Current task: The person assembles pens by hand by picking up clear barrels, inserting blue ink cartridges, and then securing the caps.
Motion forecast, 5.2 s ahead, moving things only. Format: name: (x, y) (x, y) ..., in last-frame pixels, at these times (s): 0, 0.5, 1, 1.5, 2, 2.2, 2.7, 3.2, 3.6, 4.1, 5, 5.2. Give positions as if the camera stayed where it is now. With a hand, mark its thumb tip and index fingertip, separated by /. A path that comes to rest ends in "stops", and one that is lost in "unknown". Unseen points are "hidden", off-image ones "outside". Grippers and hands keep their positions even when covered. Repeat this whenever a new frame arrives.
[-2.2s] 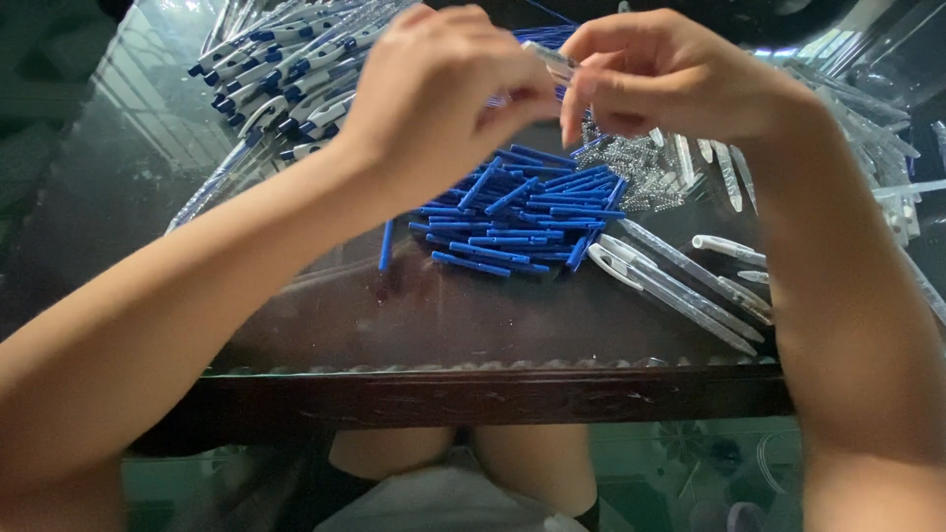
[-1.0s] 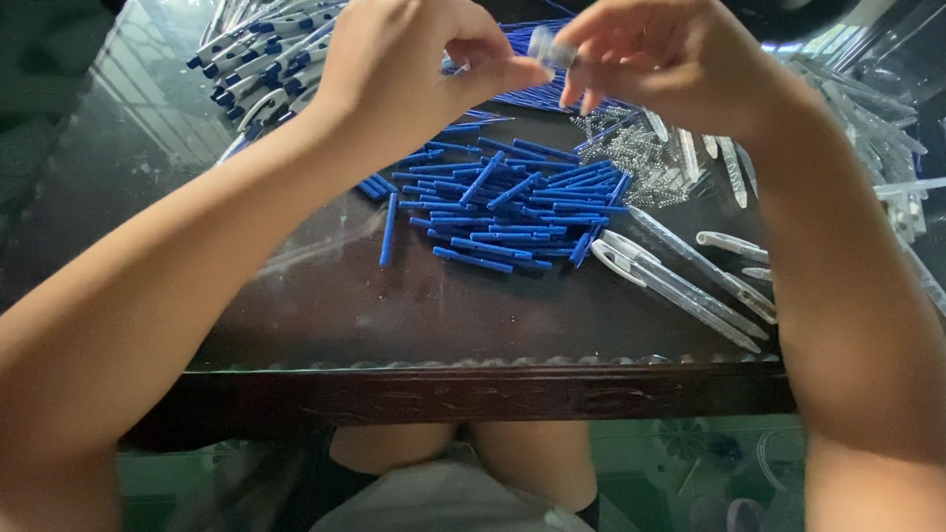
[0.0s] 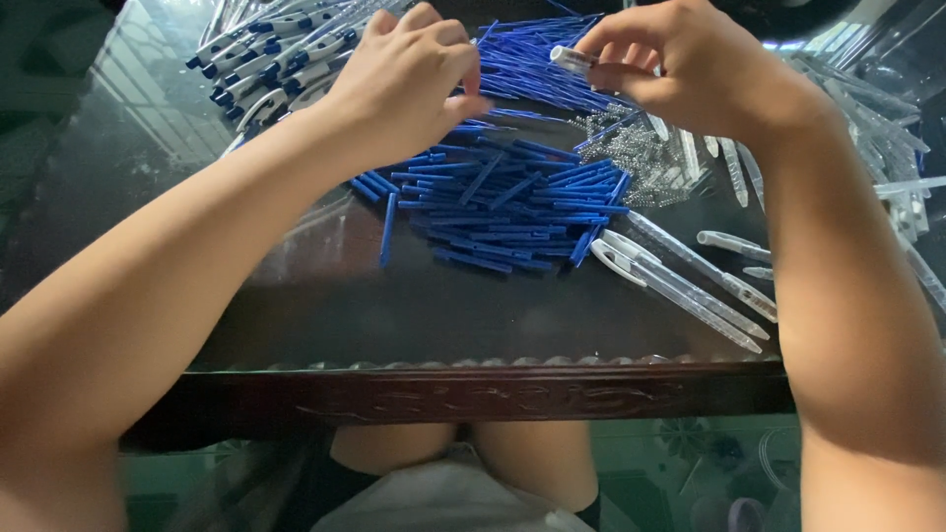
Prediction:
clear pen barrel with white clip: (594, 66) (591, 72) (592, 68) (591, 76) (592, 86) (589, 90) (574, 94) (642, 31) (638, 42) (633, 46) (594, 46) (592, 43)
thin blue ink refill: hidden hidden (487, 47) hidden hidden hidden (520, 94) (543, 13) (537, 25) (534, 25) (586, 45) (606, 42)
blue plastic pen plunger: hidden hidden hidden hidden hidden hidden hidden (477, 29) (477, 30) (472, 18) (494, 58) (503, 49)
left hand: (488, 104)/(471, 79) (481, 120)/(470, 116) (486, 45)/(494, 37) (433, 103)/(454, 113) (454, 100)/(484, 80) (456, 94)/(480, 84) (494, 75)/(503, 63) (466, 40)/outside (472, 36)/(480, 32) (468, 25)/(477, 14) (501, 77)/(534, 35) (468, 55)/(490, 49)
right hand: (600, 87)/(578, 61) (594, 93)/(573, 70) (603, 89)/(578, 65) (596, 98)/(574, 75) (597, 114)/(572, 83) (598, 110)/(574, 81) (563, 116)/(522, 82) (666, 59)/(596, 24) (678, 70)/(591, 31) (670, 72)/(587, 33) (579, 68)/(574, 35) (565, 61)/(577, 33)

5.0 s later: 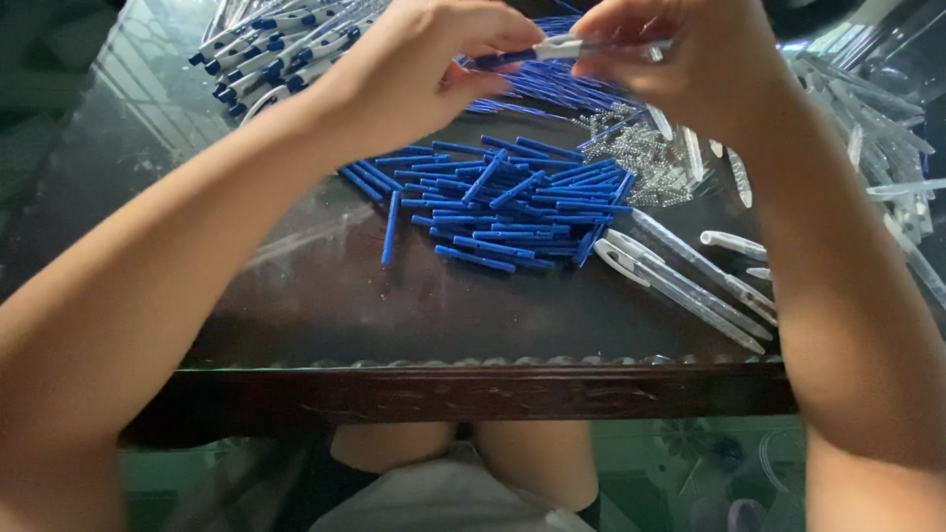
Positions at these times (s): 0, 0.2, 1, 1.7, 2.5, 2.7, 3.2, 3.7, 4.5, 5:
clear pen barrel with white clip: (599, 47) (597, 45) (590, 46) (581, 45) (608, 30) (602, 36) (590, 54) hidden hidden hidden
clear pen barrel with white clip: (656, 118) (656, 118) (656, 118) (656, 118) (656, 118) (656, 118) (656, 118) (656, 118) (678, 27) (639, 73)
thin blue ink refill: (591, 46) (611, 43) (607, 42) (614, 35) (624, 27) (616, 32) (600, 51) hidden hidden hidden
blue plastic pen plunger: (498, 59) (507, 49) (509, 56) (510, 64) (518, 39) (505, 48) (475, 66) hidden hidden hidden
left hand: (505, 77)/(539, 36) (472, 55)/(494, 49) (524, 73)/(492, 78) (523, 35)/(504, 109) (506, 38)/(502, 72) (514, 44)/(508, 90) (528, 48)/(517, 66) (452, 29)/(457, 30) (401, 64)/(365, 86) (431, 21)/(376, 57)
right hand: (584, 70)/(579, 36) (570, 62)/(582, 34) (559, 57)/(565, 36) (554, 53)/(567, 43) (568, 45)/(582, 21) (566, 51)/(575, 28) (554, 70)/(557, 48) (664, 50)/(679, 22) (665, 57)/(662, 65) (612, 110)/(618, 103)

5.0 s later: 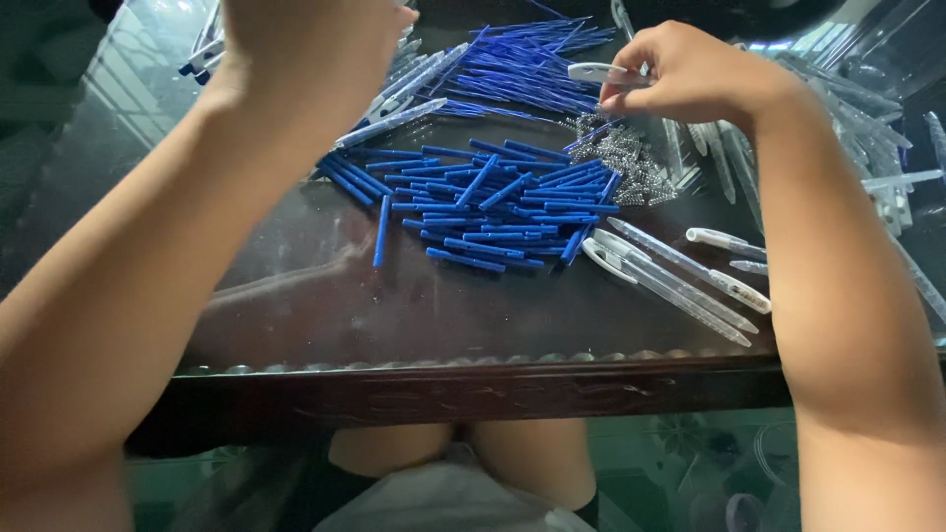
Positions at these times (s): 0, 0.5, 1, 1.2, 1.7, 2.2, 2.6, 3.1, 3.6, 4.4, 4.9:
clear pen barrel with white clip: (618, 75) (622, 67) (617, 66) (617, 63) (604, 47) (589, 55) (585, 57) (587, 57) (590, 53) (586, 50) (579, 69)
small metal spring: hidden hidden hidden hidden (566, 85) (534, 60) (525, 51) (528, 45) hidden hidden hidden
left hand: (416, 27)/(361, 63) (452, 57)/(393, 59) (467, 73)/(409, 75) (469, 76)/(421, 83) (504, 93)/(468, 87) (517, 43)/(511, 55) (511, 42)/(508, 52) (510, 40)/(504, 56) (521, 50)/(515, 59) (518, 35)/(512, 48) (527, 65)/(508, 59)
right hand: (598, 112)/(605, 105) (606, 114)/(606, 110) (600, 127)/(598, 109) (596, 127)/(602, 108) (591, 94)/(567, 78) (598, 85)/(557, 69) (581, 82)/(549, 80) (585, 89)/(561, 88) (582, 84)/(553, 81) (586, 80)/(554, 76) (579, 95)/(542, 99)

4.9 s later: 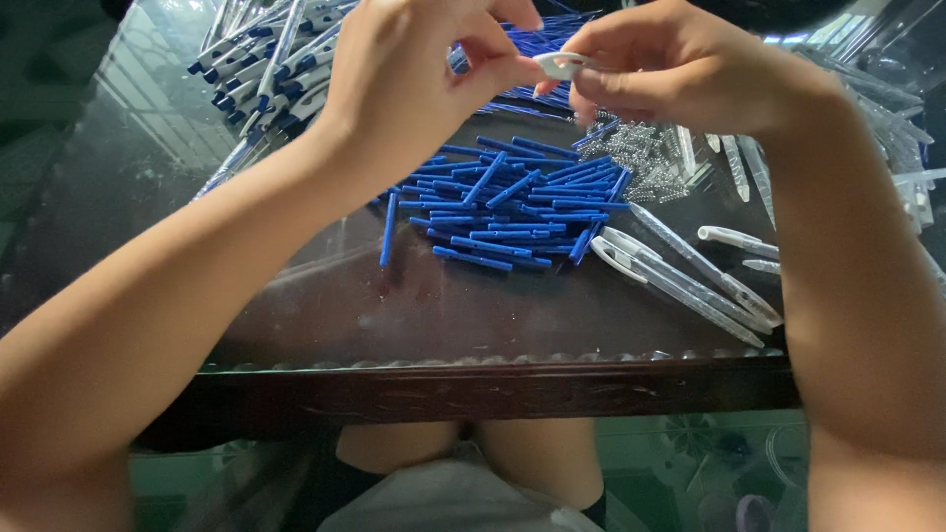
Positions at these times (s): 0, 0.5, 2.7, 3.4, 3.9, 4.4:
clear pen barrel with white clip: (584, 66) (650, 67) hidden hidden hidden (652, 12)
thin blue ink refill: hidden hidden (640, 26) (605, 62) (594, 57) (566, 81)
blue plastic pen plunger: hidden hidden (523, 133) (510, 89) (507, 80) (493, 96)
left hand: (531, 63)/(512, 57) (443, 99)/(466, 84) (506, 128)/(512, 118) (490, 93)/(506, 80) (490, 81)/(503, 73) (509, 96)/(531, 84)
right hand: (584, 93)/(547, 97) (609, 16)/(613, 53) (804, 15)/(789, 22) (691, 37)/(683, 41) (684, 29)/(671, 29) (629, 69)/(632, 62)

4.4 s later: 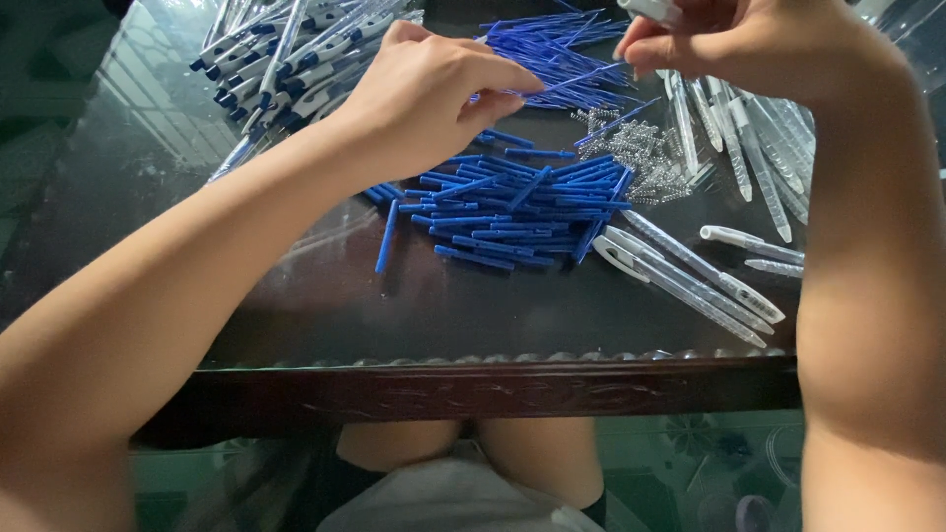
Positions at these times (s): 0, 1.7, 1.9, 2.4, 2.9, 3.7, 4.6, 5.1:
clear pen barrel with white clip: (661, 10) (638, 28) (622, 28) (605, 40) (581, 55) (535, 13) hidden hidden
clear pen barrel with white clip: (681, 118) (681, 118) (681, 118) (681, 118) (681, 118) (681, 118) (679, 66) (626, 90)
thin blue ink refill: (573, 80) hidden (526, 23) (621, 37) (600, 53) (554, 14) hidden hidden
blue plastic pen plunger: (500, 95) hidden (443, 22) (503, 55) (505, 65) hidden hidden hidden
right hand: (636, 68)/(640, 61) (628, 61)/(626, 25) (605, 63)/(611, 28) (577, 66)/(568, 34) (556, 77)/(549, 51) (602, 83)/outside (663, 89)/(690, 97) (567, 128)/(602, 128)

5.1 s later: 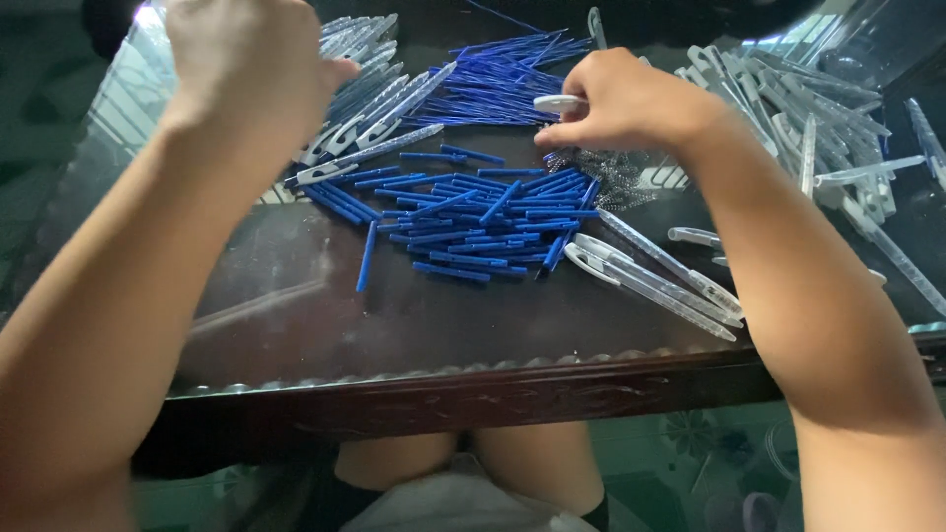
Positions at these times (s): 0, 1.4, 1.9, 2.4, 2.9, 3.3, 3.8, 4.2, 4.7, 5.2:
clear pen barrel with white clip: (579, 103) (581, 88) (566, 86) (549, 102) (620, 68) (576, 67) (589, 74) (588, 80) (575, 94) (608, 81)
left hand: (351, 57)/(288, 28) (502, 89)/(482, 92) (505, 86)/(490, 85) (524, 109)/(481, 124) (446, 114)/(451, 117) (445, 107)/(449, 97) (440, 68)/(440, 72) (436, 64)/(440, 70) (497, 109)/(484, 63) (477, 144)/(465, 139)
right hand: (538, 141)/(572, 139) (577, 105)/(545, 97) (561, 99)/(535, 93) (553, 99)/(517, 96) outside/(572, 47) (556, 65)/(535, 71) (581, 86)/(552, 73) (578, 92)/(546, 81) (601, 108)/(532, 92) (619, 92)/(568, 83)

